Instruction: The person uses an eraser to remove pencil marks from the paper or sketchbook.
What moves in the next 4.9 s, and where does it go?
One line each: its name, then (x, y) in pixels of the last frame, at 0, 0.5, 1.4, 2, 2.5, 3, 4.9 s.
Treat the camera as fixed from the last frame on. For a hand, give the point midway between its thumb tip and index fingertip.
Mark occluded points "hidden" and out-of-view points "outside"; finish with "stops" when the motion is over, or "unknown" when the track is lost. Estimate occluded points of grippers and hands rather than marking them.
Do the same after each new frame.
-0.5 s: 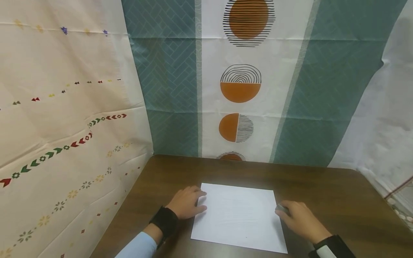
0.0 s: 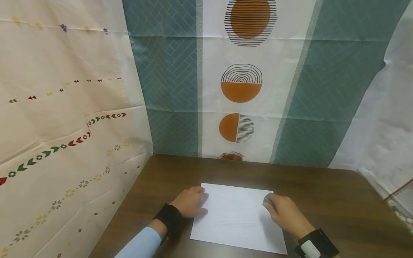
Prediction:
small dark grey eraser: (268, 201) (260, 200) (228, 198) (220, 199) (239, 201) (243, 199) (217, 203)
left hand: (206, 204) (208, 209) (209, 216) stops
right hand: (262, 204) (253, 204) (224, 201) (218, 202) (239, 204) (239, 202) (216, 207)

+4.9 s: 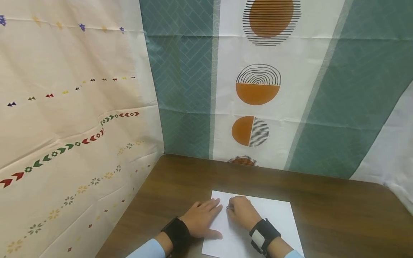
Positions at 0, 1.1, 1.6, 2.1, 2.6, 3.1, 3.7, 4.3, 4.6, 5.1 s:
small dark grey eraser: (230, 208) (229, 204) (256, 206) (255, 205) (232, 207) (267, 208) (231, 208) (263, 212) (263, 208) (228, 211)
right hand: (227, 211) (226, 207) (253, 209) (251, 207) (230, 210) (264, 210) (232, 209) (264, 213) (262, 210) (229, 213)

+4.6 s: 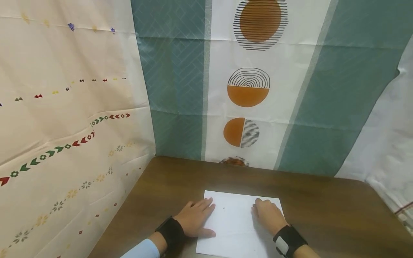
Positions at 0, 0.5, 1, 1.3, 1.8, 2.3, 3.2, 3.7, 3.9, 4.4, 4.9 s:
small dark grey eraser: (254, 206) (220, 211) (259, 208) (242, 208) (233, 209) (258, 208) (262, 209) (229, 209) (223, 211) (263, 209) (237, 204)
right hand: (254, 209) (221, 213) (257, 211) (240, 211) (231, 212) (254, 211) (258, 212) (227, 212) (223, 213) (260, 213) (234, 206)

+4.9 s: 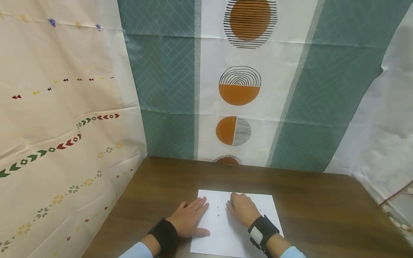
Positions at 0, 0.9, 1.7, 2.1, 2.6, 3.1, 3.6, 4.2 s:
small dark grey eraser: (230, 203) (225, 197) (228, 203) (239, 205) (253, 207) (243, 199) (221, 201) (231, 203)
right hand: (227, 204) (221, 199) (226, 205) (236, 207) (251, 209) (239, 201) (218, 203) (230, 205)

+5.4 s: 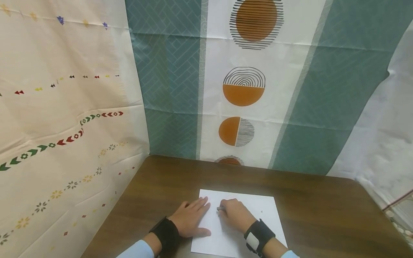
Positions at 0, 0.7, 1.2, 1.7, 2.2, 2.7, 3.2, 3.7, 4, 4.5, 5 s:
small dark grey eraser: (221, 209) (242, 211) (259, 213) (233, 209) (218, 213) (221, 214) (235, 213) (252, 213) (258, 214) (249, 208) (225, 208)
right hand: (218, 212) (240, 215) (256, 217) (230, 212) (215, 217) (218, 217) (234, 217) (251, 217) (257, 218) (246, 211) (223, 212)

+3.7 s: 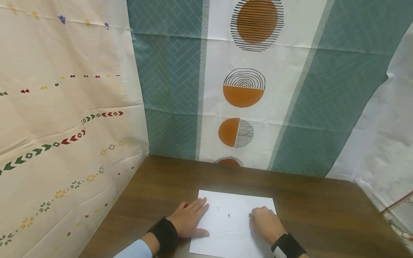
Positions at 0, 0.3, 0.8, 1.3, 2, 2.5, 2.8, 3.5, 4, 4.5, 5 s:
small dark grey eraser: (251, 215) (257, 215) (248, 209) (224, 209) (229, 213) (254, 214) (256, 215) (232, 200) (229, 206) (244, 208) (257, 210)
right hand: (250, 219) (256, 219) (245, 213) (222, 213) (227, 216) (251, 218) (255, 219) (228, 203) (227, 209) (242, 211) (255, 213)

